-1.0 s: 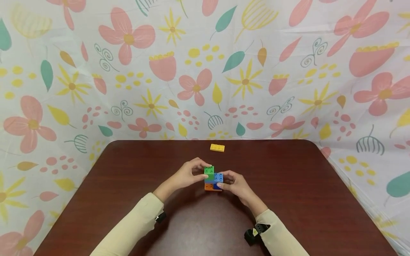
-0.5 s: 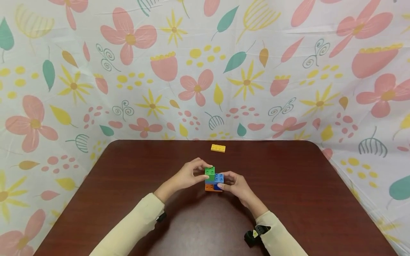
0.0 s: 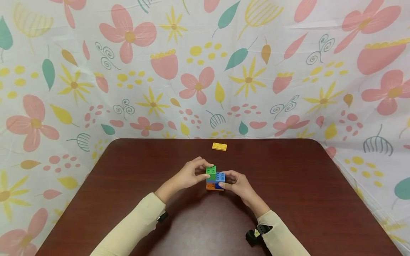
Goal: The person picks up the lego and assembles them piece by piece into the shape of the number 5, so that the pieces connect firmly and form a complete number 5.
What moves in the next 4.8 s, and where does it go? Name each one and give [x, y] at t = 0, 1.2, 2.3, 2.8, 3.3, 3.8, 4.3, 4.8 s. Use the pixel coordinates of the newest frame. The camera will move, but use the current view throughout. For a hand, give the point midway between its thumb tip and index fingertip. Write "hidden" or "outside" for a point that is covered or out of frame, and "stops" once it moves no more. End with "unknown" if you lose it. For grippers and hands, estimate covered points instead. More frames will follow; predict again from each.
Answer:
right hand: [226, 179] [227, 180] [227, 181] [231, 179] [232, 165] [234, 151] [234, 146] [229, 144]

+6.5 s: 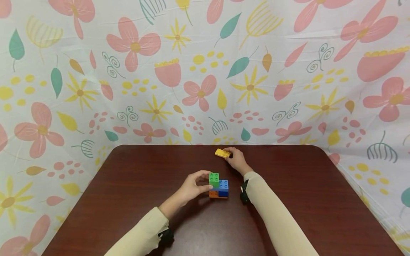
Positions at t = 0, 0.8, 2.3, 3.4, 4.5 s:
yellow flat lego brick: [222, 154] [224, 152] [225, 156] [224, 159] [221, 172]
right hand: [231, 154] [232, 153] [232, 156] [231, 160] [227, 176]

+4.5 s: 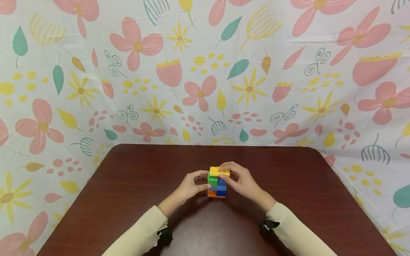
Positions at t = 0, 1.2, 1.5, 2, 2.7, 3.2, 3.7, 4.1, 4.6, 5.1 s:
left hand: [217, 179] [218, 179] [218, 179] [218, 180] [218, 180] [216, 176] [217, 173] [217, 174] [217, 175] [217, 170]
right hand: [226, 175] [222, 178] [221, 179] [221, 179] [226, 176] [234, 178] [232, 183] stops

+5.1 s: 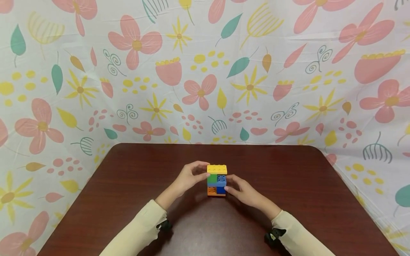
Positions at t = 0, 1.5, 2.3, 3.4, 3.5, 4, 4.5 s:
yellow flat lego brick: [217, 169] [217, 155] [219, 156] [218, 158] stops
green, blue and orange lego stack: [217, 184] [217, 173] stops
left hand: [217, 169] [217, 155] [218, 156] [218, 160] stops
right hand: [230, 184] [231, 173] stops

